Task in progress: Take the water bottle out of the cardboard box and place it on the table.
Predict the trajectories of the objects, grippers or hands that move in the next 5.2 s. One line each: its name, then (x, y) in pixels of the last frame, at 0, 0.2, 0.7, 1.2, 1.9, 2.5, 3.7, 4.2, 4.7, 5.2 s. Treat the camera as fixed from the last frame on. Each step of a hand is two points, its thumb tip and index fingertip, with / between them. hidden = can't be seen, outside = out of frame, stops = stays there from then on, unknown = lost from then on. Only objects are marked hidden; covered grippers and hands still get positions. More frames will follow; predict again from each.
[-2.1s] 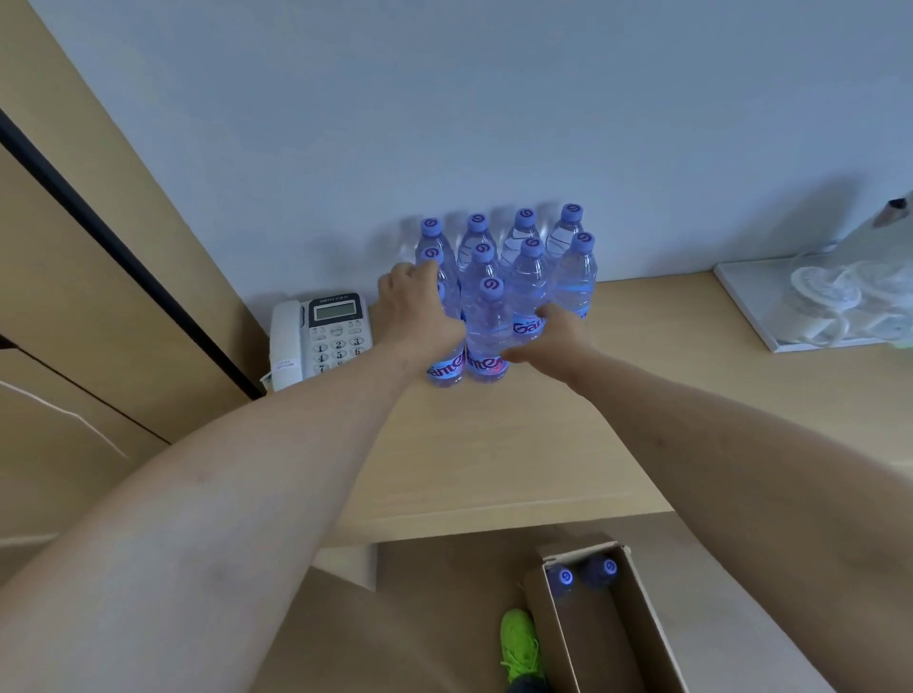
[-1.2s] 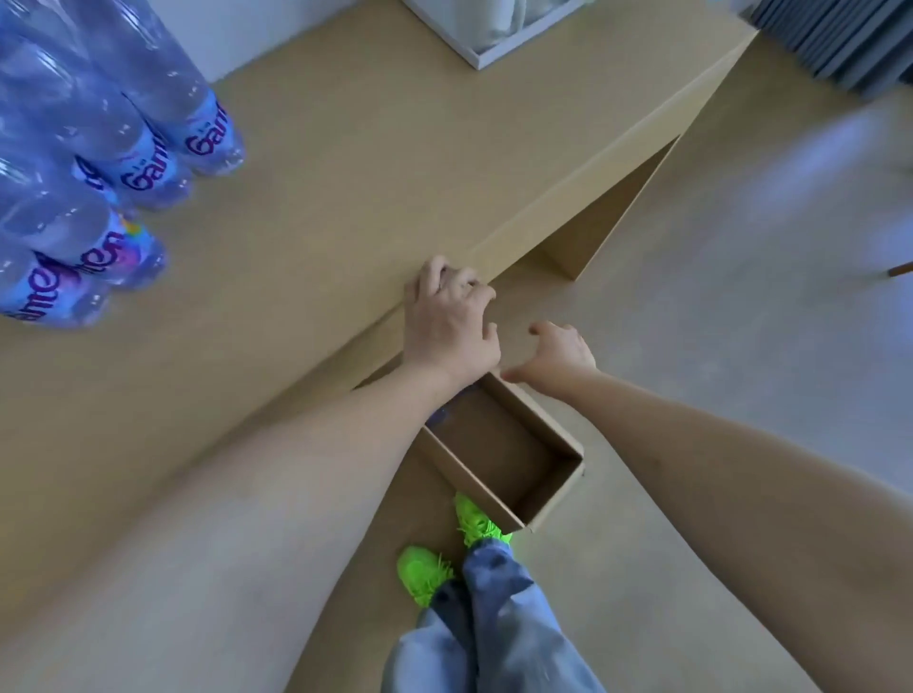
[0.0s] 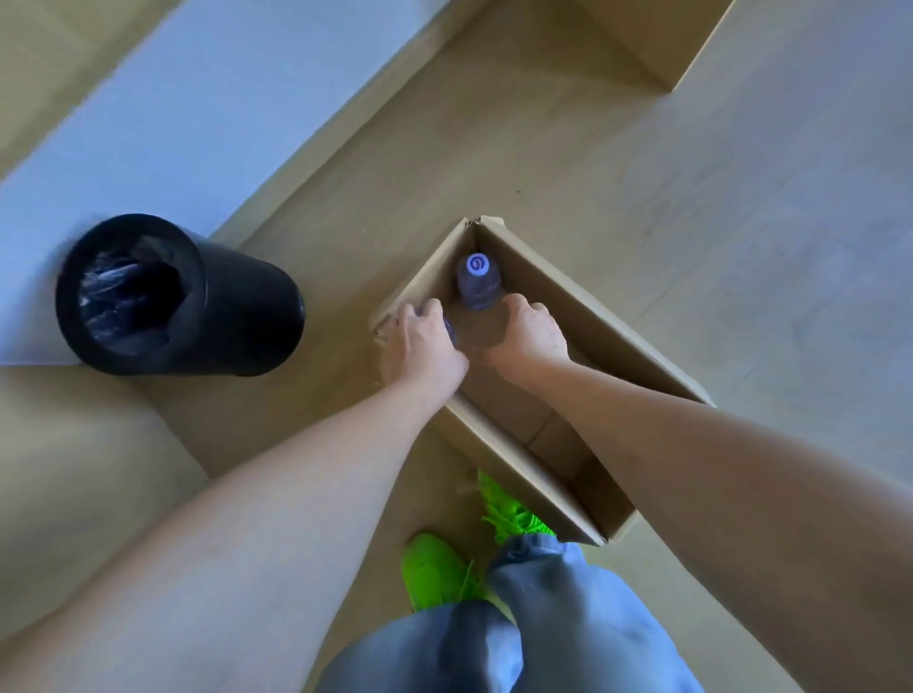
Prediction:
clear water bottle with blue cap: (448, 332) (453, 329) (465, 323) (464, 327) (489, 274) hidden hidden hidden hidden hidden
clear water bottle with blue cap: (478, 280) (478, 280) (470, 290) (475, 292) (558, 249) hidden hidden hidden hidden hidden
left hand: (447, 352)/(437, 317) (434, 350)/(426, 312) (475, 333)/(453, 312) (478, 346)/(461, 316) (515, 283)/(481, 262) unknown
right hand: (469, 349)/(502, 313) (465, 322)/(497, 269) (475, 311)/(483, 276) (473, 314)/(479, 272) (548, 248)/(561, 220) unknown

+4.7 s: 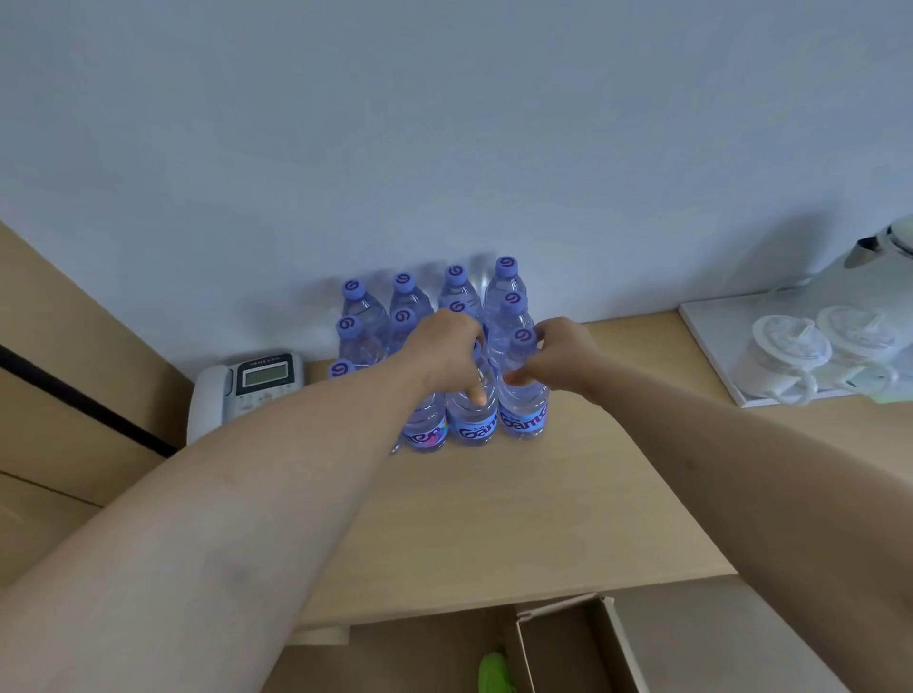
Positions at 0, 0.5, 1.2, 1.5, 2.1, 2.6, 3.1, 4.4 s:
left hand: (489, 407)/(476, 357) (482, 403)/(475, 354) (469, 396)/(467, 361) (474, 396)/(469, 359) (471, 397)/(466, 361) (392, 350)/(388, 335) (352, 371)/(334, 379) (351, 394)/(333, 381)
right hand: (509, 379)/(534, 362) (508, 388)/(529, 371) (505, 376)/(532, 365) (512, 370)/(533, 360) (512, 369)/(523, 357) (429, 343)/(432, 328) (384, 371)/(408, 364) (402, 370)/(393, 356)

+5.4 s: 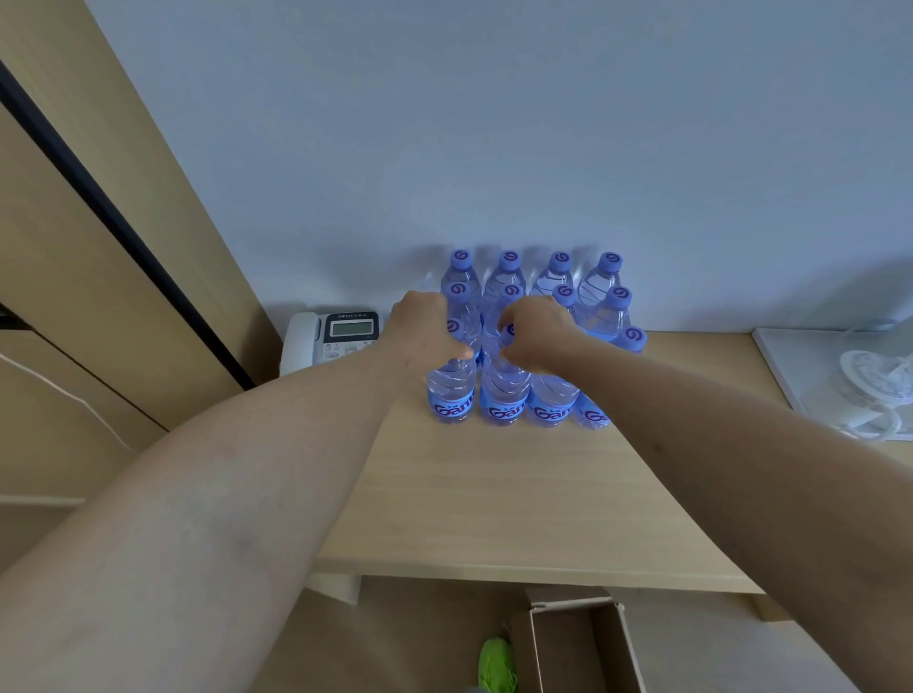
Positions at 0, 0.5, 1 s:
right hand: (512, 342)/(497, 326) (510, 344)/(501, 325) (513, 338)/(512, 305)

